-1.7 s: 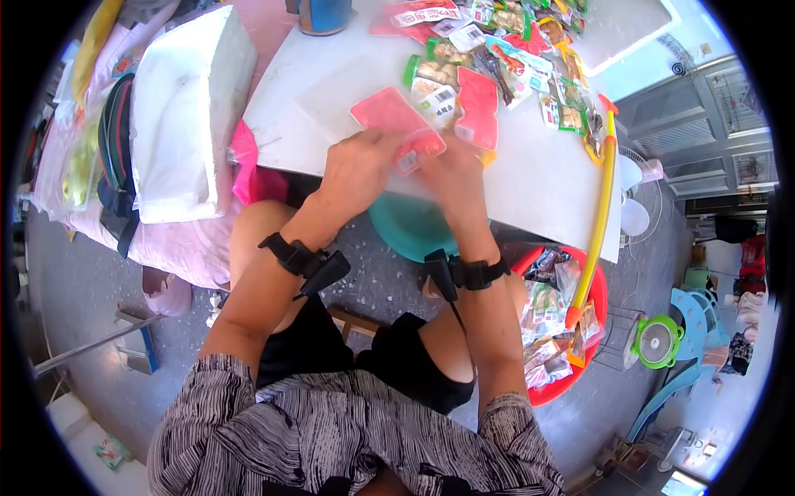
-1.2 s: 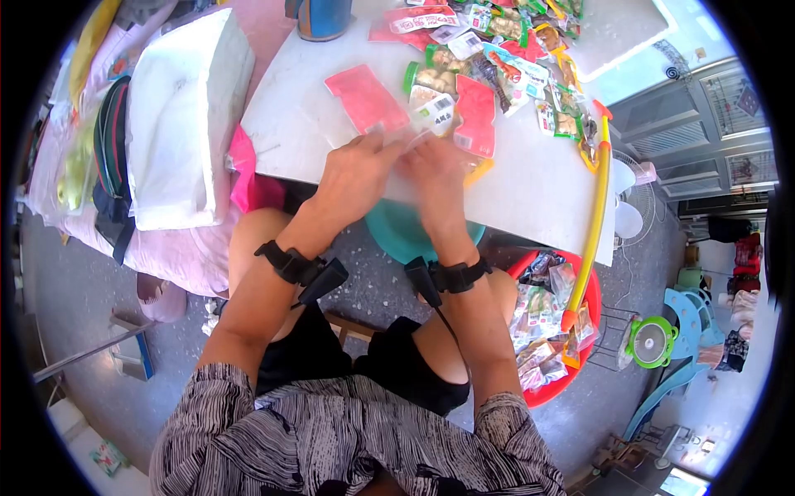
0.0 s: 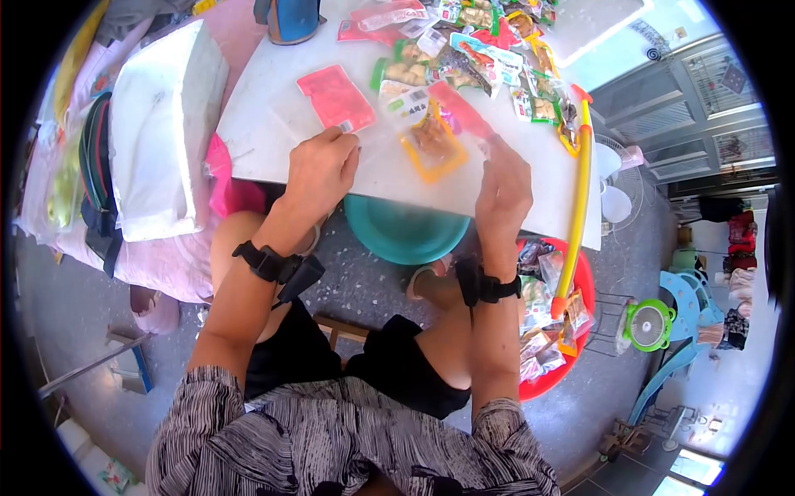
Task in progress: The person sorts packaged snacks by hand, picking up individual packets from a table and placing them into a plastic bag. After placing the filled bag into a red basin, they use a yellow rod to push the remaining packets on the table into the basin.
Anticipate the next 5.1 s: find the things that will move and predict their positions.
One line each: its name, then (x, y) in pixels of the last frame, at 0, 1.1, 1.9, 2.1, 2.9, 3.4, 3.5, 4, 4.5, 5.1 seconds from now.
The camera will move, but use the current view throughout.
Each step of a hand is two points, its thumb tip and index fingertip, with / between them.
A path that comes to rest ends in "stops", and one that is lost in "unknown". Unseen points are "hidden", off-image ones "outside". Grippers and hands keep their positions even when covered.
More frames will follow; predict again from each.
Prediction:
pink snack packet: (337, 99) (336, 100) (341, 95) (319, 94) stops
pink snack packet: (461, 110) (414, 182) (314, 114) (286, 117) (282, 113) stops
pink snack packet: (370, 30) (370, 30) (370, 30) (370, 30) (370, 30) (371, 2) (392, 44) (414, 131) (427, 138) (397, 178)
clear plastic bag: (323, 109) (325, 116) (322, 111) (296, 112) (292, 111) (295, 110) stops
left hand: (353, 151)/(353, 143) (360, 149)/(358, 142) (358, 158)/(361, 146) (348, 152)/(349, 143) (335, 163)/(334, 146) (336, 160)/(335, 139) (334, 157)/(333, 137) (341, 152)/(338, 143) (339, 141)/(334, 138) (330, 135)/(328, 132)
right hand: (490, 160)/(493, 142) (446, 187)/(440, 183) (374, 148)/(366, 146) (369, 147)/(355, 133) (389, 45)/(395, 40) (406, 23)/(412, 21) (433, 60)/(435, 56) (430, 159)/(467, 129) (453, 163)/(474, 145) (436, 169)/(430, 164)

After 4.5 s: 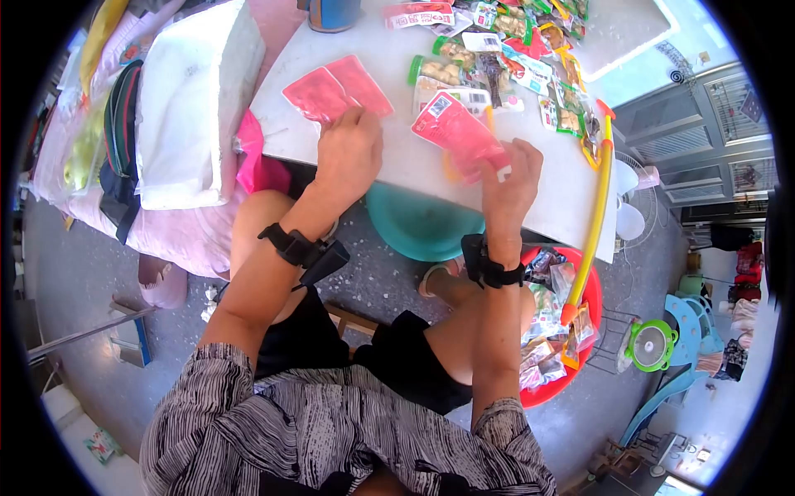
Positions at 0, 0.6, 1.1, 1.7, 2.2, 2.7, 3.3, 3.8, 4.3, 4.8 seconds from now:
pink snack packet: (460, 135) (428, 171) (390, 116) (354, 91) (362, 93) (379, 103) (482, 188) (540, 389) hidden hidden
clear plastic bag: (339, 99) (338, 100) (344, 103) (340, 100) (348, 99) (388, 113) (512, 198) (540, 386) (587, 325) hidden
left hand: (375, 128)/(371, 125) (367, 121)/(366, 118) (384, 143)/(382, 137) (385, 143)/(385, 136) (389, 162)/(388, 135) (386, 142)/(400, 125) (399, 148)/(403, 116) (424, 164)/(434, 147) (422, 162)/(430, 146) (417, 161)/(425, 147)
right hand: (482, 162)/(504, 147) (467, 165)/(462, 160) (416, 137)/(407, 125) (392, 138)/(383, 119) (444, 127)/(449, 131) (433, 115)/(420, 125) (521, 201)/(504, 183) (560, 405)/(565, 390) (570, 336)/(573, 335) (582, 327)/(578, 310)

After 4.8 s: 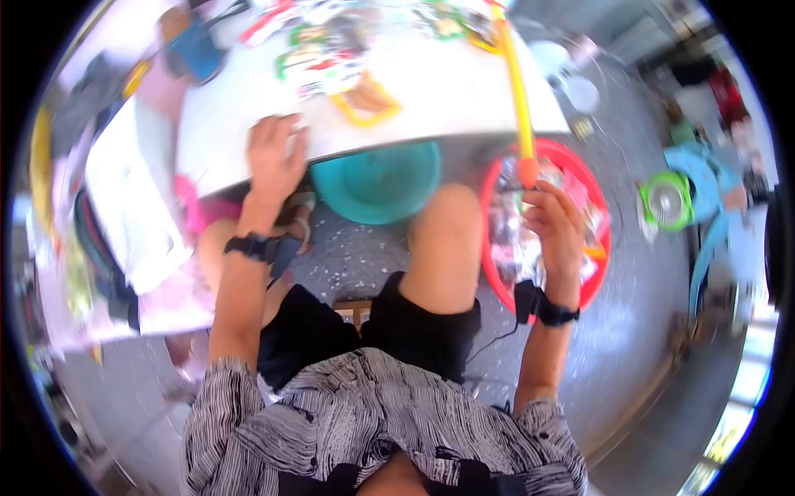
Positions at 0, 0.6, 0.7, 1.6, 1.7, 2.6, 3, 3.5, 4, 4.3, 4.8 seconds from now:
clear plastic bag: hidden hidden hidden hidden hidden hidden hidden hidden hidden (158, 171) (246, 152)
yellow rod with orange ends: (517, 87) (468, 82) (470, 86) (520, 117) (515, 126) (489, 98) (522, 91) (504, 64) (508, 67) (495, 64) (495, 64)
left hand: (301, 133)/(299, 118) (292, 135)/(287, 123) (288, 133)/(284, 122) (284, 134)/(279, 126) (282, 132)/(279, 123) (277, 135)/(272, 126) (152, 168)/(149, 160) (159, 255)/(154, 249) (137, 247)/(136, 248) (157, 176)/(158, 190) (258, 130)/(257, 129)
right hand: (550, 196)/(538, 182) (466, 74)/(491, 72) (432, 65)/(460, 57) (506, 156)/(522, 134) (507, 156)/(519, 135) (497, 131)/(503, 103) (515, 122)/(526, 105) (508, 104)/(512, 81) (523, 105)/(537, 86) (396, 94)/(391, 94) (286, 138)/(296, 115)

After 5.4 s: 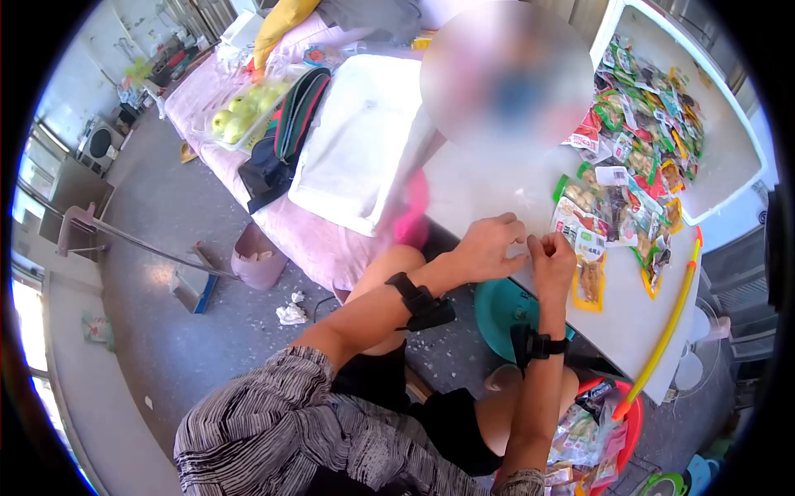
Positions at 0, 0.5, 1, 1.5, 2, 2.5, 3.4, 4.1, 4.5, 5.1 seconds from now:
clear plastic bag: (503, 205) (519, 206) (531, 205) (518, 204) (518, 199) (524, 189) (508, 186) (512, 188) (505, 192) (513, 192)
yellow and white snack packet: (589, 270) (589, 270) (589, 270) (589, 270) (589, 270) (589, 270) (599, 279) (609, 283) stops
yellow and white snack packet: (652, 275) (652, 275) (652, 275) (652, 275) (652, 275) (652, 275) (652, 275) (653, 280) (649, 285) (626, 305)
left hand: (516, 256)/(517, 241) (518, 249)/(522, 239) (525, 244)/(524, 241) (531, 248)/(524, 245) (525, 223)/(523, 223) (511, 205)/(517, 200) (523, 220)/(524, 221) stops
right hand: (530, 240)/(540, 248) (551, 231)/(552, 250) (559, 231)/(556, 240) (543, 241)/(536, 247) (535, 242)/(537, 246) (541, 239)/(540, 242) (579, 295)/(611, 281) (616, 278)/(623, 278) (642, 305)/(655, 300) (663, 319)/(652, 330)

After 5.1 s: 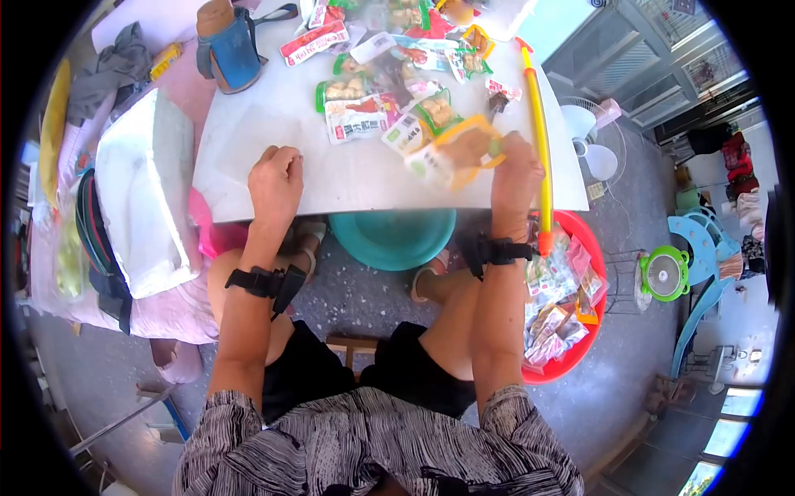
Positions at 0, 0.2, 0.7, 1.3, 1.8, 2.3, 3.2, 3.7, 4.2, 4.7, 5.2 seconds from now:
yellow and white snack packet: (412, 140) (412, 140) (412, 140) (412, 140) (412, 140) (412, 140) (412, 140) (386, 148) (407, 157) (310, 191) (383, 154)
yellow and white snack packet: (457, 153) (406, 179) (357, 151) (353, 166) (316, 168) (300, 154) (266, 132) stops
left hand: (295, 158)/(295, 158) (295, 160)/(295, 159) (298, 159)/(297, 157) (296, 159)/(296, 156) (315, 173)/(317, 158) (309, 181)/(315, 156) (296, 193)/(287, 183) (298, 186)/(290, 182) (299, 176)/(294, 170) stops
right hand: (515, 137)/(509, 156) (434, 148)/(445, 163) (373, 177)/(398, 165) (376, 170)/(380, 160) (338, 176)/(340, 164) (339, 167)/(347, 147) (296, 182)/(305, 168) (383, 159)/(394, 143) (426, 167)/(436, 155) (359, 181)/(356, 180) (415, 160)/(407, 172)

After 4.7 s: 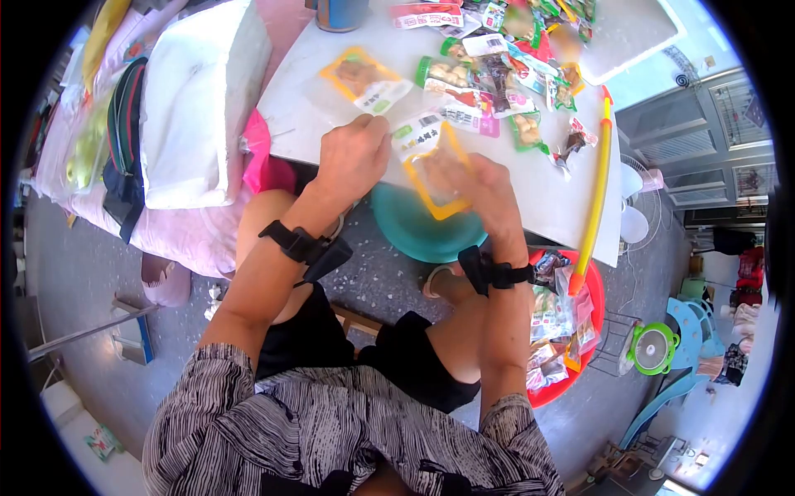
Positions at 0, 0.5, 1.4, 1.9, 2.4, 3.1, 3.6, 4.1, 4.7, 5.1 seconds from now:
yellow and white snack packet: (435, 165) (499, 156) (469, 178) (433, 160) (371, 121) (348, 102) (339, 100) stops
right hand: (451, 169)/(444, 166) (502, 169)/(488, 176) (491, 178)/(490, 175) (449, 154)/(446, 152) (409, 132)/(405, 124) (407, 132)/(398, 135) (380, 124)/(374, 129) (515, 128)/(508, 127) (524, 145)/(536, 131) (583, 222)/(598, 228)

